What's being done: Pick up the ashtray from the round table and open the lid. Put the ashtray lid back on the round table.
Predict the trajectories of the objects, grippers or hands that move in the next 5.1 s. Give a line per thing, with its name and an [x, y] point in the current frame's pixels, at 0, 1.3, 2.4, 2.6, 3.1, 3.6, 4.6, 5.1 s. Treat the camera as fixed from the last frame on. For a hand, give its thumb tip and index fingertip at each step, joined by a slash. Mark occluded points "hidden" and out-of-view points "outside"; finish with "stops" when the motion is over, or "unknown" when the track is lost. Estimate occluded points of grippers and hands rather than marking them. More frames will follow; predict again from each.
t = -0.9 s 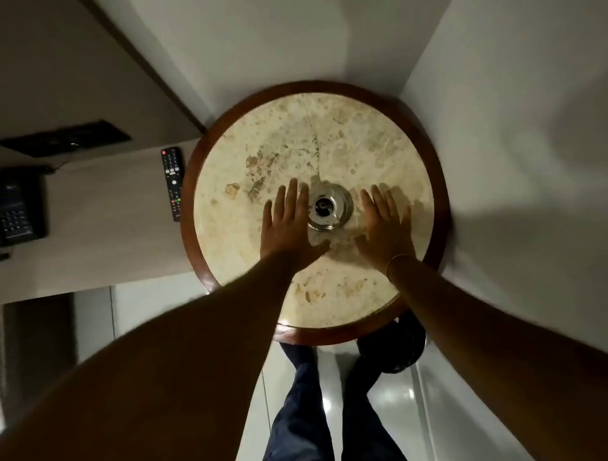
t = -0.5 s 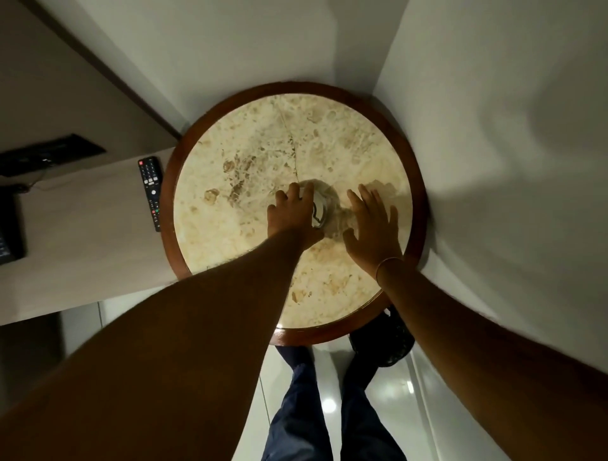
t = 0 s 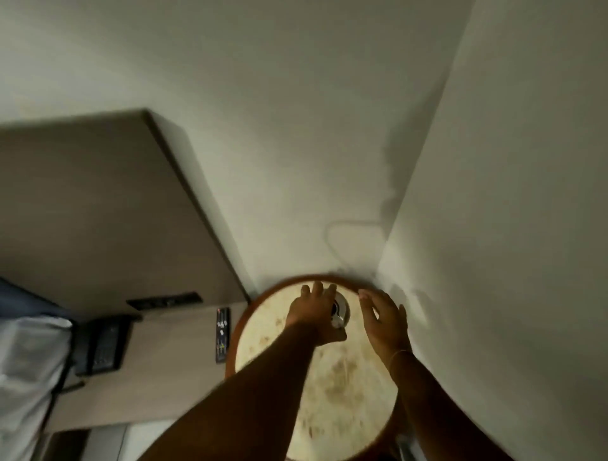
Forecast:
steel ashtray lid with center hole: [332, 309] [339, 40] outside [269, 15] [295, 248] [319, 391] [312, 412] [311, 415]
round steel ashtray body: [333, 312] [348, 61] [367, 45] [378, 47] [394, 226] [396, 377] outside outside
left hand: [345, 334]/[331, 283] [397, 60]/outside outside [322, 25]/outside [324, 259]/[280, 208] [337, 411]/[314, 370] [327, 426]/[306, 392] [327, 428]/[305, 393]
right hand: [363, 301]/[356, 298] [358, 41]/[311, 44] [398, 6]/[337, 16] outside/[352, 31] [419, 204]/[374, 210] [406, 364]/[387, 362] outside outside

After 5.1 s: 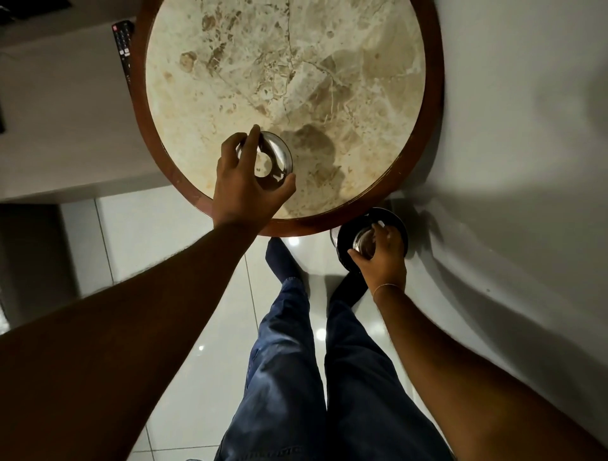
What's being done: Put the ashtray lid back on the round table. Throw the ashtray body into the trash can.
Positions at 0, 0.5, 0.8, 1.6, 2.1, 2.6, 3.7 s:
steel ashtray lid with center hole: [264, 160] [267, 164] [271, 72] hidden hidden hidden [275, 78]
round steel ashtray body: [371, 242] [390, 246] [409, 115] hidden hidden hidden [277, 82]
left hand: [291, 177]/[253, 129] [296, 187]/[254, 131] [318, 112]/[251, 6] unknown
right hand: [349, 250]/[375, 227] [397, 226]/[398, 225] [473, 81]/[398, 103] unknown

